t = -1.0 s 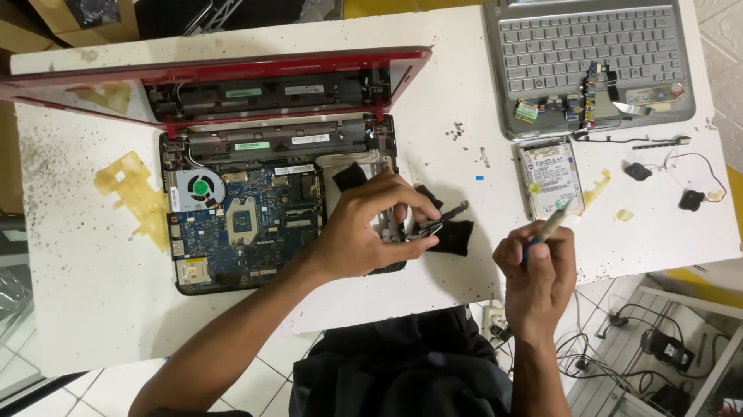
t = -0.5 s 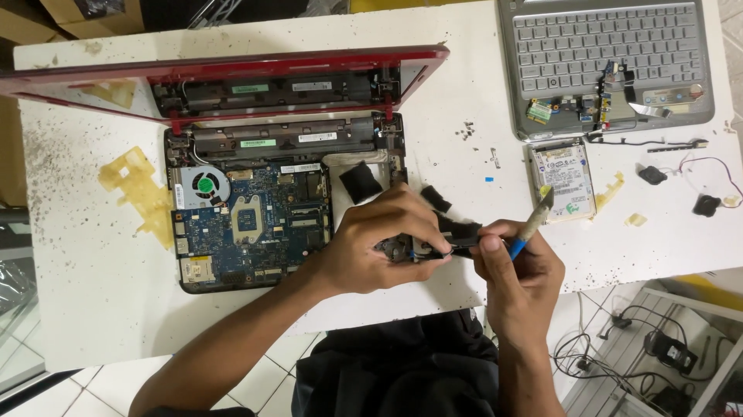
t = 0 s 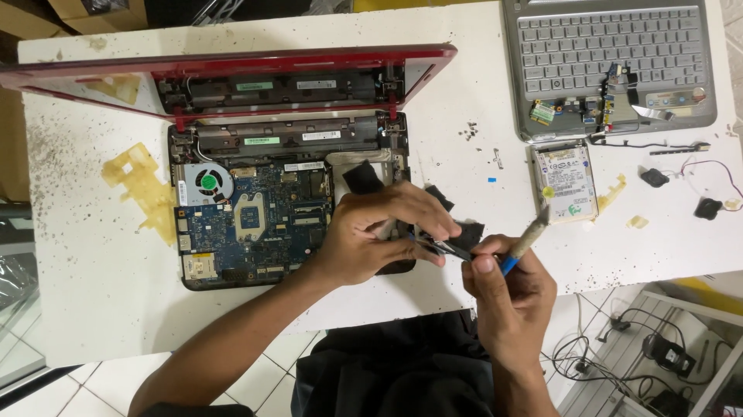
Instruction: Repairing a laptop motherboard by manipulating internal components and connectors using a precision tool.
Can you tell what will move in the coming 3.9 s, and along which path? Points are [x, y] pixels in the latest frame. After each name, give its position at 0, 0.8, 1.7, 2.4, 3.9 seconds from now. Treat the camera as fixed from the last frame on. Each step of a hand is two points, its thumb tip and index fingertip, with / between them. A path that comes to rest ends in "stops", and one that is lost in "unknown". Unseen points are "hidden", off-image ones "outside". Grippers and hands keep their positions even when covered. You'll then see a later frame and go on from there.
blue-handled precision knife: [519, 248] [600, 348] [565, 353] [541, 361] [541, 336]
black laptop component with ribbon cable: [439, 246] [422, 275] [410, 274] [409, 283] [411, 266]
left hand: [442, 264]/[443, 236] [424, 284]/[413, 270] [407, 288]/[389, 271] [407, 297]/[391, 286] [412, 285]/[391, 275]
right hand: [481, 258]/[473, 255] [699, 330]/[579, 333] [537, 361]/[531, 321] [488, 331]/[497, 343] [476, 299]/[494, 289]

